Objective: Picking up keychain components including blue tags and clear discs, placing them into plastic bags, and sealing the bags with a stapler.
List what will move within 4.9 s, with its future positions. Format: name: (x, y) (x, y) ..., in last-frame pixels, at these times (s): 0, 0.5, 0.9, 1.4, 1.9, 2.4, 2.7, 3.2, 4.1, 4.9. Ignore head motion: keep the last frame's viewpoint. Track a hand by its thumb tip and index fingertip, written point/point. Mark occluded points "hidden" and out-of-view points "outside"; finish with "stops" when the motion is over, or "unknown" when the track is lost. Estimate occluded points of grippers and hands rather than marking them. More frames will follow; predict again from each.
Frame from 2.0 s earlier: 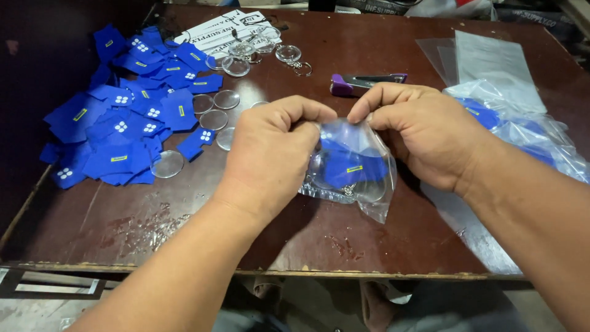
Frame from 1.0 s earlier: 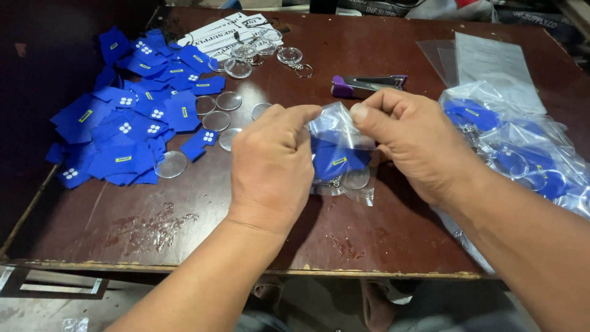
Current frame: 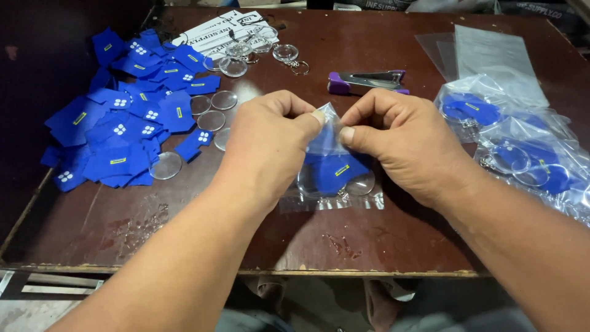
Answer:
clear plastic bag filled with blue tags and discs: (334, 164) (335, 152) (341, 151) (345, 157) (343, 117) (354, 159) (362, 163) (353, 169) (340, 159) (341, 158)
purple and metal stapler: (366, 82) (366, 82) (366, 82) (366, 82) (366, 82) (366, 82) (366, 82) (366, 82) (358, 80) (368, 69)
left hand: (322, 116)/(314, 131) (309, 120)/(309, 130) (311, 122)/(311, 132) (326, 112)/(316, 135) (323, 93)/(326, 101) (327, 105)/(326, 116) (330, 126)/(343, 105) (325, 120)/(326, 117) (318, 125)/(316, 138) (317, 124)/(318, 136)
right hand: (341, 135)/(342, 129) (346, 127)/(351, 117) (353, 125)/(356, 110) (343, 117)/(337, 113) (360, 90)/(348, 85) (350, 102)/(351, 106) (362, 118)/(357, 101) (363, 126)/(348, 114) (354, 90)/(354, 45) (359, 46)/(366, 70)

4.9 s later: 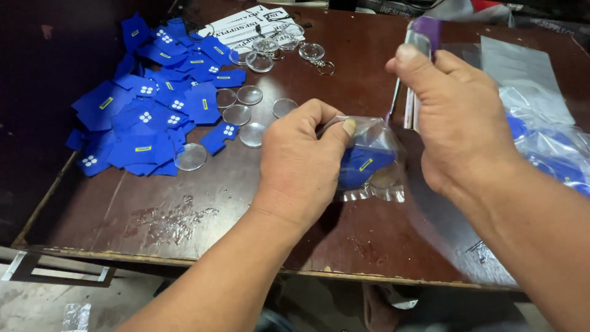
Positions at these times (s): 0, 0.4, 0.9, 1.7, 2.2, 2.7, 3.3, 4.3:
clear plastic bag filled with blue tags and discs: (369, 161) (371, 162) (370, 168) (369, 177) (371, 176) (377, 181) (369, 155) (506, 153)
purple and metal stapler: (415, 74) (439, 69) (399, 71) (384, 85) (386, 84) (383, 89) hidden (400, 129)
left hand: (347, 125)/(346, 138) (347, 127)/(345, 141) (353, 131)/(351, 143) (356, 140)/(353, 148) (355, 144)/(357, 148) (353, 151)/(356, 124) (344, 127)/(345, 128) (358, 132)/(361, 128)
right hand: (397, 50)/(401, 75) (417, 40)/(447, 75) (379, 40)/(410, 80) (374, 35)/(372, 95) (374, 32)/(376, 97) (380, 28)/(366, 94) (380, 105)/(373, 92) (519, 75)/(526, 94)

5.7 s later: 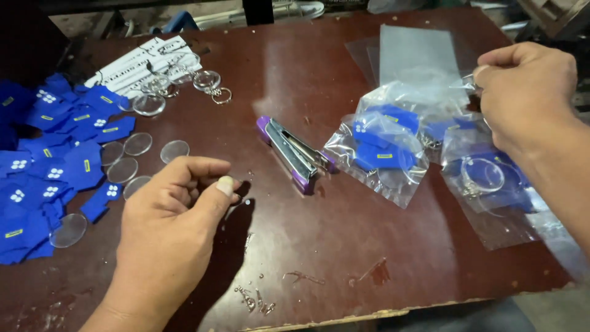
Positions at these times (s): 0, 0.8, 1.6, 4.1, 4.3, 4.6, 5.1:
empty clear plastic bag: (415, 74) (382, 87) (394, 152) (213, 164) (224, 166) (225, 178) (234, 189)
left hand: (230, 183)/(233, 174) (225, 191)/(237, 181) (225, 189)/(236, 181) (179, 143)/(196, 151) (186, 153)/(193, 150) (181, 153)/(190, 152) (194, 168)/(195, 163)
right hand: (483, 73)/(478, 66) (409, 151)/(393, 126) (394, 134)/(388, 113) unknown

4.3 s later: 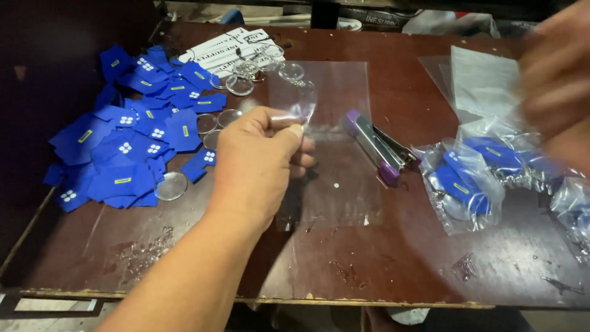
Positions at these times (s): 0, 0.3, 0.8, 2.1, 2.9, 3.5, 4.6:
purple and metal stapler: (380, 148) (380, 148) (382, 142) (382, 140) (386, 131) (384, 123) (391, 126)
empty clear plastic bag: (327, 145) (327, 155) (337, 167) (338, 199) (342, 201) (348, 224) (350, 220)
left hand: (296, 127)/(301, 126) (292, 126)/(298, 127) (302, 142)/(305, 138) (303, 142)/(307, 154) (304, 149)/(309, 145) (319, 154)/(322, 163) (305, 151)/(312, 154)
right hand: (485, 74)/(492, 68) (371, 168)/(360, 153) (388, 160)/(378, 132) (371, 152)/(367, 125) (383, 147)/(377, 116) (368, 153)/(366, 165) (427, 148)/(422, 141)

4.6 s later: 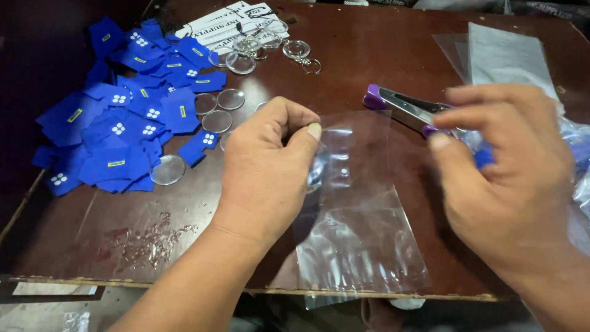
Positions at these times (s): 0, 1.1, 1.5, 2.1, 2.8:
empty clear plastic bag: (358, 207) (341, 224) (342, 221) (352, 210) (344, 236)
clear round keychain with metal ring: (296, 50) (302, 80) (366, 41) (410, 107) (379, 140)
left hand: (310, 134)/(318, 136) (316, 137)/(319, 142) (316, 137)/(325, 131) (317, 139)/(324, 126) (330, 140)/(334, 146)
right hand: (443, 130)/(438, 123) (320, 92)/(326, 89) (377, 36)/(383, 34) (421, 128)/(415, 102) (388, 126)/(382, 141)

